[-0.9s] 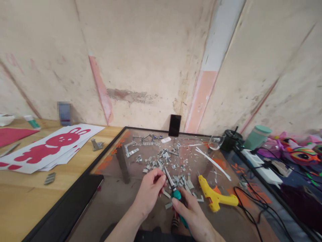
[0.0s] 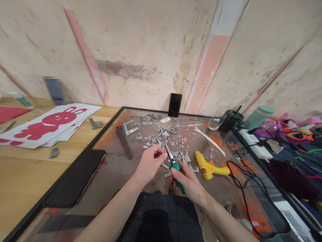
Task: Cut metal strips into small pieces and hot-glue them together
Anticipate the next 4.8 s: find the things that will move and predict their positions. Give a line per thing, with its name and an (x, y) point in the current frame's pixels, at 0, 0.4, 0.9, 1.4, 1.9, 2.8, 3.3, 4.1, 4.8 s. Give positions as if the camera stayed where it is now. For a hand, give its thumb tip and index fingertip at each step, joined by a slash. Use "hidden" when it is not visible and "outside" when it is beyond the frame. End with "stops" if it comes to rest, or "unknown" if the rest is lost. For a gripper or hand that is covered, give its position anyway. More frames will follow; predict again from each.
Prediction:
teal-handled needle-nose pliers: (175, 166) (175, 167) (175, 167) (177, 167) (182, 165) (192, 192) (187, 197) (202, 189) (217, 174)
thin metal strip: (166, 151) (165, 149) (164, 150) (163, 150) (165, 151) (160, 162) (161, 162) (164, 166) (164, 167)
left hand: (168, 155)/(164, 157) (169, 151)/(165, 157) (168, 153)/(165, 157) (165, 155)/(164, 158) (166, 154)/(163, 156) (162, 163)/(158, 166) (162, 164)/(160, 165) (164, 167)/(162, 170) (165, 168)/(162, 171)
right hand: (171, 169)/(174, 174) (171, 170)/(173, 173) (171, 169)/(175, 176) (171, 169)/(177, 176) (176, 165)/(180, 170) (188, 197)/(191, 187) (184, 206)/(182, 187) (199, 198)/(198, 182) (213, 178)/(216, 170)

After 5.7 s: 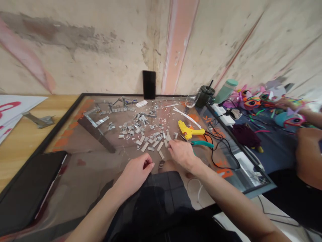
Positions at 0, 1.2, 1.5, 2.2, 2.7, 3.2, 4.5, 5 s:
thin metal strip: (153, 163) (155, 158) (147, 154) (129, 144) (156, 128) (150, 118) (155, 122) (155, 122)
left hand: (152, 164)/(151, 167) (154, 158)/(152, 164) (126, 143)/(126, 139) (131, 145)/(129, 148) (154, 129)/(153, 128) (147, 117)/(145, 119) (154, 126)/(149, 121) (153, 123)/(154, 125)
right hand: (171, 148)/(170, 148) (160, 157)/(160, 159) (169, 145)/(169, 148) (163, 153)/(162, 155) (171, 132)/(172, 136) (165, 119)/(165, 125) (158, 120)/(162, 125) (158, 126)/(156, 131)

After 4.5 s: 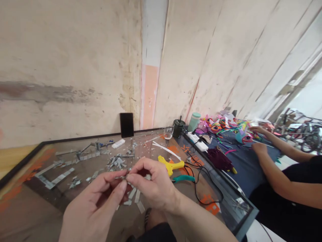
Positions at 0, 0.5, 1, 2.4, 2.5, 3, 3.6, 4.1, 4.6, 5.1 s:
teal-handled needle-nose pliers: (179, 179) (179, 179) (179, 179) (179, 179) (179, 179) (171, 194) (163, 200) hidden hidden hidden
thin metal strip: (126, 177) (124, 179) (127, 180) (110, 177) (113, 174) (109, 178) (110, 176) (104, 169) (80, 170) (74, 177)
left hand: (125, 181)/(122, 174) (123, 180)/(125, 180) (125, 183)/(129, 185) (113, 181)/(111, 191) (114, 181)/(111, 189) (112, 181)/(108, 192) (114, 180)/(111, 189) (103, 177)/(102, 185) (68, 177)/(72, 185) (65, 181)/(68, 198)
right hand: (127, 176)/(131, 181) (127, 184)/(126, 190) (128, 182)/(131, 178) (163, 180)/(161, 177) (174, 186)/(170, 181) (181, 199)/(176, 182) (187, 178)/(167, 196) (152, 211)/(141, 189) (133, 213)/(126, 176) (131, 212)/(114, 182)

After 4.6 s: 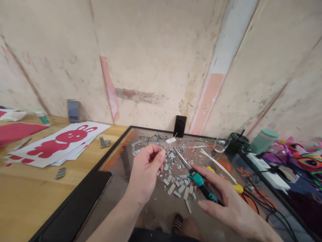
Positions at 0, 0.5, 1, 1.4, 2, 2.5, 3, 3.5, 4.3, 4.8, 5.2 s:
teal-handled needle-nose pliers: (196, 177) (195, 180) (194, 187) (201, 174) (200, 176) (201, 177) (202, 178) (201, 179) (204, 178) (201, 182) (203, 183)
thin metal strip: (170, 149) (168, 152) (168, 151) (171, 151) (173, 150) (174, 153) (178, 160) (173, 155) (172, 156) stops
left hand: (165, 151)/(164, 157) (165, 152)/(164, 164) (165, 151)/(165, 157) (167, 154)/(167, 159) (169, 155)/(171, 157) (170, 160)/(175, 161) (179, 161)/(176, 166) (172, 154)/(169, 155) (175, 156)/(169, 159) (174, 156)/(169, 160) (175, 157)/(171, 157)
right hand: (199, 202)/(192, 168) (199, 199)/(187, 168) (200, 207)/(187, 173) (204, 194)/(196, 163) (202, 195)/(191, 169) (205, 197)/(191, 176) (208, 199)/(194, 171) (211, 199)/(193, 171) (205, 199)/(196, 168) (203, 198)/(192, 169) (203, 202)/(194, 170)

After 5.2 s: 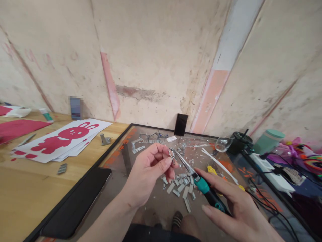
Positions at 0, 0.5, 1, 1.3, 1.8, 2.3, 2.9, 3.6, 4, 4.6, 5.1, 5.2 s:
teal-handled needle-nose pliers: (201, 184) (201, 187) (203, 189) (201, 189) (199, 193) (200, 188) (199, 187) (202, 183) (200, 183) (204, 186) (203, 178) (203, 177)
left hand: (173, 157)/(170, 156) (171, 154)/(164, 154) (174, 159)/(169, 155) (174, 161)/(170, 155) (172, 167)/(172, 156) (168, 156)/(161, 153) (170, 159)/(167, 158) (165, 157)/(163, 155) (170, 162)/(171, 160) (178, 164)/(172, 161) (170, 162)/(176, 159) (171, 164)/(177, 161)
right hand: (202, 203)/(193, 169) (205, 209)/(195, 173) (205, 208)/(193, 172) (204, 210)/(194, 175) (203, 218)/(192, 179) (204, 210)/(194, 173) (201, 208)/(192, 173) (205, 202)/(196, 168) (204, 204)/(194, 172) (210, 211)/(194, 174) (204, 195)/(196, 167) (202, 193)/(196, 165)

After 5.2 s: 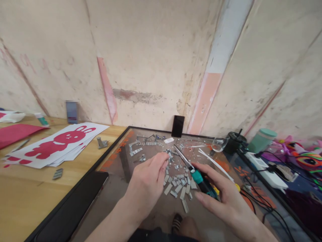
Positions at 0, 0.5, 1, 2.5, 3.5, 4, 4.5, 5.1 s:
teal-handled needle-nose pliers: (197, 176) (194, 178) (200, 180) (191, 183) (192, 181) (195, 178) (192, 180) (192, 177)
thin metal strip: (168, 155) (163, 156) (169, 166) (167, 163) (167, 159) (167, 158) stops
left hand: (166, 164)/(172, 161) (164, 159)/(161, 158) (174, 166)/(166, 165) (171, 165)/(165, 160) (169, 160)/(164, 160) (170, 161)/(163, 159) (169, 160)/(163, 159) (168, 163)/(163, 161)
right hand: (196, 192)/(191, 165) (194, 194)/(188, 167) (212, 197)/(191, 173) (197, 205)/(184, 175) (190, 197)/(185, 171) (199, 194)/(189, 169) (195, 197)/(185, 170) (191, 189)/(185, 166)

